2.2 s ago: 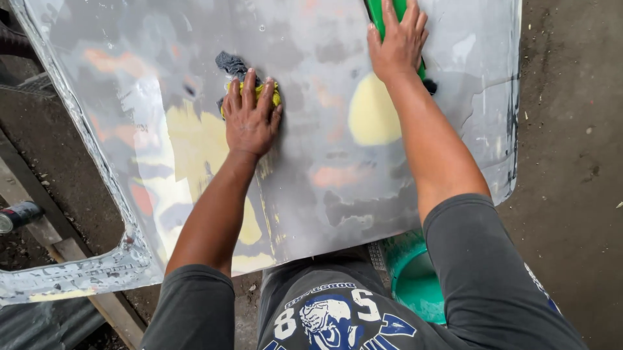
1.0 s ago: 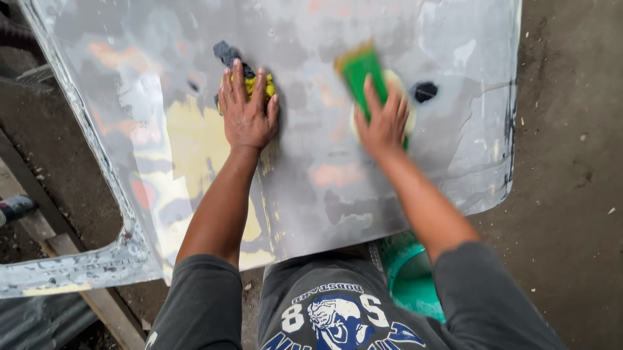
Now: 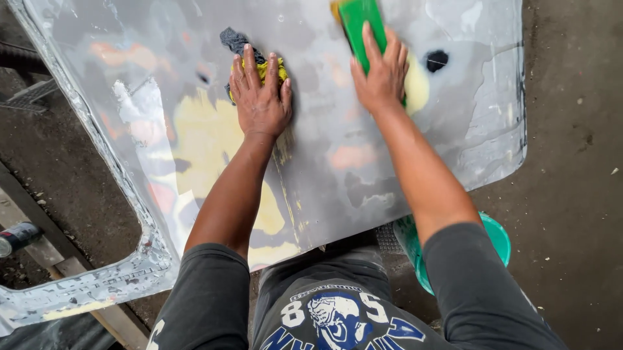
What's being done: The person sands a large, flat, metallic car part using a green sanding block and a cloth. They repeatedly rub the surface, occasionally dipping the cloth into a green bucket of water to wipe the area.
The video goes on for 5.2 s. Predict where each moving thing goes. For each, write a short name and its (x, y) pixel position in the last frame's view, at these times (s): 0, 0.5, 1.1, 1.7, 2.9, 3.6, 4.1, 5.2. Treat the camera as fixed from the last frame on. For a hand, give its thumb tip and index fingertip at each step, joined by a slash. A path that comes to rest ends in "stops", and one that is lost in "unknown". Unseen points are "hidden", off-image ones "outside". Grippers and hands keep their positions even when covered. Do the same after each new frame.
green sanding block: (375, 47) (369, 49) (373, 107) (381, 141) (392, 86) (387, 112) (396, 23) (382, 96)
grey and yellow cloth: (254, 67) (252, 63) (256, 62) (270, 74) (285, 71) (300, 69) (299, 73) (296, 74)
left hand: (286, 82)/(273, 55) (284, 78)/(271, 51) (287, 75)/(274, 47) (299, 90)/(290, 62) (317, 94)/(311, 62) (325, 88)/(309, 50) stops
right hand: (355, 66)/(368, 29) (350, 67)/(358, 29) (362, 122)/(363, 91) (366, 150)/(370, 122) (375, 97)/(388, 63) (368, 120)/(382, 87) (371, 40)/(390, 3) (365, 105)/(379, 72)

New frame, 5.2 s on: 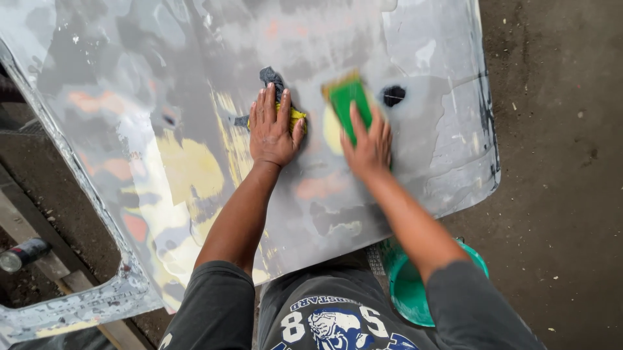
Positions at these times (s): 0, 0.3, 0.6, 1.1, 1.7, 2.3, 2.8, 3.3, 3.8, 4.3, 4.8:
green sanding block: (358, 124) (350, 63) (345, 174) (336, 98) (328, 75) (336, 73) (355, 169) (370, 126) (367, 64) (380, 135) (379, 161)
grey and yellow cloth: (273, 107) (272, 106) (269, 105) (263, 102) (252, 99) (249, 101) (249, 100) (249, 101) (287, 115) stops
left hand: (300, 119)/(284, 88) (298, 119)/(284, 88) (294, 121)/(283, 89) (283, 119)/(270, 84) (272, 118)/(260, 83) (270, 119)/(258, 84) (270, 118)/(257, 84) (268, 117)/(256, 83) (306, 133)/(296, 99) (310, 134)/(302, 100) (309, 136)/(301, 101)
right hand: (342, 132)/(352, 102) (333, 82)/(346, 45) (334, 182)/(337, 155) (321, 115)/(325, 80) (314, 93)/(319, 55) (322, 94)/(329, 59) (343, 177)/(349, 150) (356, 137)/(369, 107) (349, 79)/(364, 45) (363, 144)/(375, 117) (364, 168)/(376, 140)

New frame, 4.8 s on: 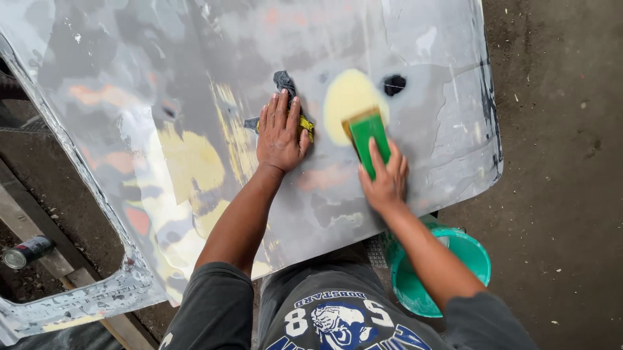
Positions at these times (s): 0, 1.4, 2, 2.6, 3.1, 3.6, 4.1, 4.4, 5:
green sanding block: (375, 156) (373, 147) (375, 106) (364, 47) (364, 125) (348, 167) (333, 66) (341, 172) (347, 149)
grey and yellow cloth: (281, 113) (281, 113) (283, 112) (283, 108) (251, 107) stops
left hand: (303, 131)/(294, 96) (303, 132)/(295, 98) (305, 131)/(296, 96) (304, 128)/(296, 93) (271, 124)/(255, 91) stops
right hand: (360, 163)/(371, 134) (357, 154)/(368, 125) (360, 122)/(372, 90) (347, 69)/(360, 32) (348, 138)/(359, 109) (336, 175)/(342, 146) (320, 86)/(327, 49) (329, 180)/(330, 152) (335, 159)/(340, 129)

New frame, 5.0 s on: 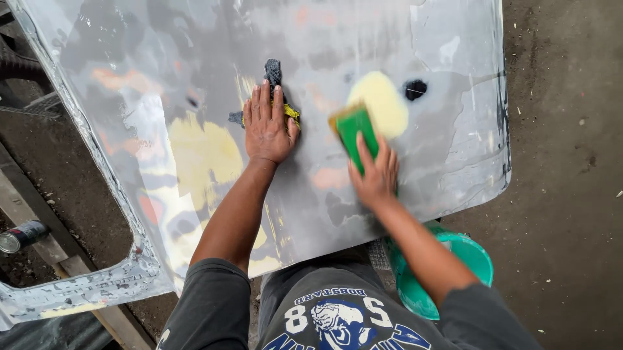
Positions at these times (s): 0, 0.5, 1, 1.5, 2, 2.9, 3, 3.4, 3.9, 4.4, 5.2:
green sanding block: (363, 151) (377, 44) (387, 115) (387, 163) (389, 55) (396, 126) (399, 162) (401, 58) (403, 108) (387, 166) (367, 179)
grey and yellow cloth: (269, 103) (269, 101) (270, 101) (268, 103) (267, 103) (268, 102) (270, 101) (269, 98) (303, 88) (302, 90) (285, 109)
left hand: (290, 120)/(276, 87) (290, 120)/(276, 86) (290, 119)/(276, 85) (289, 120)/(275, 87) (289, 122)/(276, 88) (289, 120)/(276, 87) (289, 119)/(276, 86) (293, 115)/(278, 81) (323, 106)/(311, 71) (323, 109)/(313, 73) (306, 128)/(294, 95)
right hand: (350, 160)/(359, 131) (357, 64)/(371, 28) (371, 127)/(385, 97) (372, 168)/(387, 140) (370, 69)/(390, 35) (380, 136)/(396, 106) (384, 168)/(398, 141) (382, 73)/(399, 38) (383, 120)/(399, 91) (374, 173)/(385, 146) (354, 187)/(361, 160)

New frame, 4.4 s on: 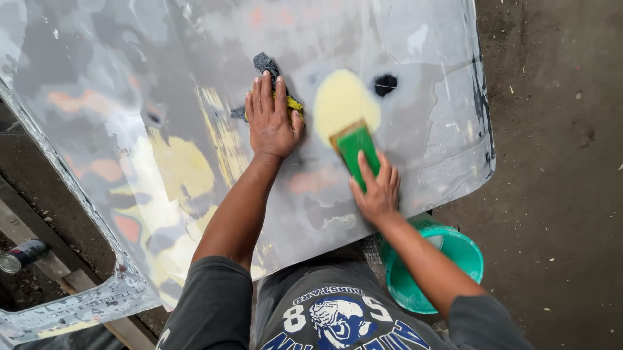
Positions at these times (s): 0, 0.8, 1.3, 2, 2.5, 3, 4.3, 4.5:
green sanding block: (364, 166) (345, 182) (332, 98) (330, 88) (329, 68) (338, 177) (330, 145) (336, 171)
grey and yellow cloth: (269, 95) (253, 117) (253, 114) (251, 116) stops
left hand: (293, 113)/(278, 77) (277, 134)/(260, 102) (275, 133)/(258, 101) (274, 134)/(256, 101) (273, 131)/(255, 99) stops
right hand: (352, 174)/(360, 146) (333, 190)/(336, 162) (320, 117)/(325, 82) (317, 105)/(324, 68) (315, 88)/(323, 51) (328, 186)/(328, 159) (320, 156)/(319, 124) (330, 181)/(325, 154)

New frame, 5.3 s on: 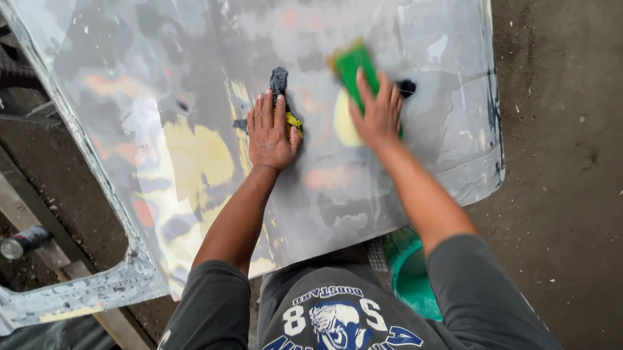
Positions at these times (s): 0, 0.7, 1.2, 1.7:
green sanding block: (366, 93) (389, 79) (355, 170) (415, 140)
grey and yellow cloth: (273, 110) (273, 112) (284, 28) (382, 110)
left hand: (292, 130)/(279, 98) (293, 131)/(280, 98) (314, 45)/(296, 3) (390, 143)/(400, 109)
right hand: (351, 112)/(359, 79) (371, 100)/(379, 65) (344, 181)/(352, 152) (406, 136)/(430, 122)

